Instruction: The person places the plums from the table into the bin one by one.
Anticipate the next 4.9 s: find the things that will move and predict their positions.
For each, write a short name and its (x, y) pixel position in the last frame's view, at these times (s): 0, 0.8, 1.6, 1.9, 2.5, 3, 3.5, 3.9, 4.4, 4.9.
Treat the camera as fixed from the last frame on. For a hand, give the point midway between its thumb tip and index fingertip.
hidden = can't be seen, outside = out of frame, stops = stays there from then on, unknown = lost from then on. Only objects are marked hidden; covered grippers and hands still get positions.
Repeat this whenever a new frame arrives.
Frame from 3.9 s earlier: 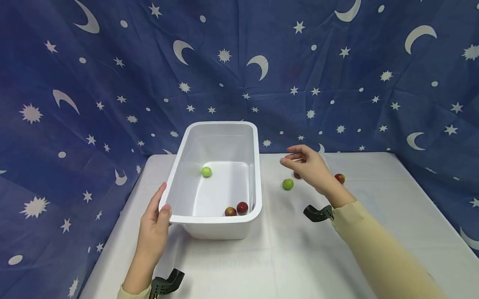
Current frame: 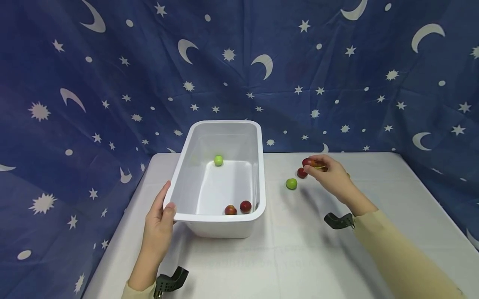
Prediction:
dark red plum: (308, 164) (293, 156) (275, 140) (261, 139) (237, 142) (222, 153) (220, 165) (220, 167) (216, 212) hidden
right hand: (305, 163) (290, 156) (272, 140) (259, 139) (234, 143) (220, 155) (220, 167) (220, 167) (227, 153) (264, 151)

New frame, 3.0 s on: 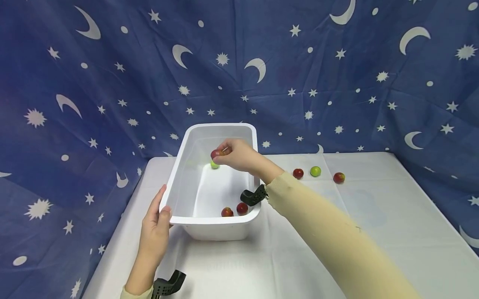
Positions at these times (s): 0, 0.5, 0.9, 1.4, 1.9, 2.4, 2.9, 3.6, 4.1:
dark red plum: (216, 155) (215, 167) (216, 169) (212, 214) hidden hidden hidden hidden hidden
right hand: (215, 157) (215, 169) (216, 169) (221, 155) (258, 153) (301, 157) (337, 163) (341, 174) (341, 174)

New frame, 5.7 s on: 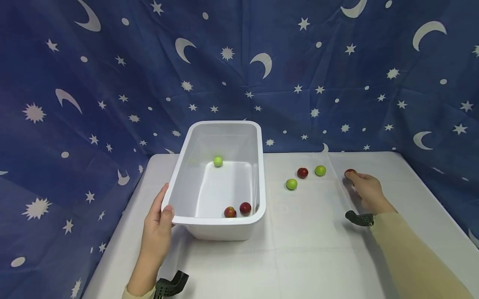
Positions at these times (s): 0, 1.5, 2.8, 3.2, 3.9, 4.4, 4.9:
red and yellow plum: (350, 174) (323, 160) (309, 156) (306, 153) (294, 145) (273, 140) (245, 139)
right hand: (349, 175) (320, 160) (306, 155) (303, 153) (288, 146) (267, 140) (238, 138)

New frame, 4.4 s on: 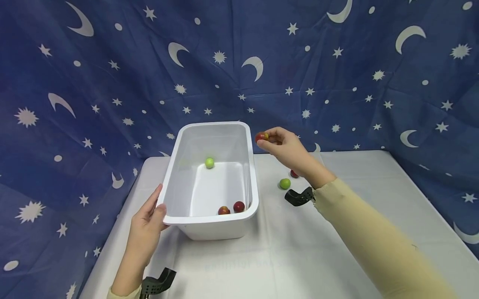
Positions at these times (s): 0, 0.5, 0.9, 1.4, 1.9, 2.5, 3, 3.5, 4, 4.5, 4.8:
red and yellow plum: (262, 139) (234, 138) (215, 148) (209, 162) (210, 168) (210, 208) stops
right hand: (259, 141) (231, 139) (215, 149) (210, 164) (212, 170) (217, 158) (254, 143) (288, 153) (305, 157) (315, 160) (315, 163)

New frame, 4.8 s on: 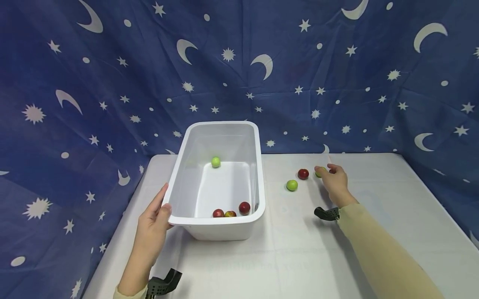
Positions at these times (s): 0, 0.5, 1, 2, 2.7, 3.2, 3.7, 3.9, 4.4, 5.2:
green plum: (320, 173) (322, 171) (323, 171) (327, 172) (325, 172) (324, 153) (316, 146) (313, 145) (303, 143) (274, 134)
right hand: (324, 165) (323, 169) (325, 170) (328, 170) (327, 170) (324, 150) (315, 143) (311, 142) (300, 141) (270, 131)

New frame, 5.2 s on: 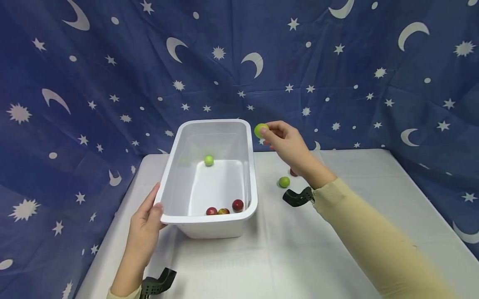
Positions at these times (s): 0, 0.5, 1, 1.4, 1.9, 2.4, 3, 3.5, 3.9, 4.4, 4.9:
green plum: (261, 130) (238, 129) (210, 139) (206, 157) (206, 162) (208, 197) stops
right hand: (261, 129) (238, 128) (211, 139) (209, 158) (210, 162) (219, 149) (267, 144) (281, 162) (283, 173) (282, 178) (283, 181)

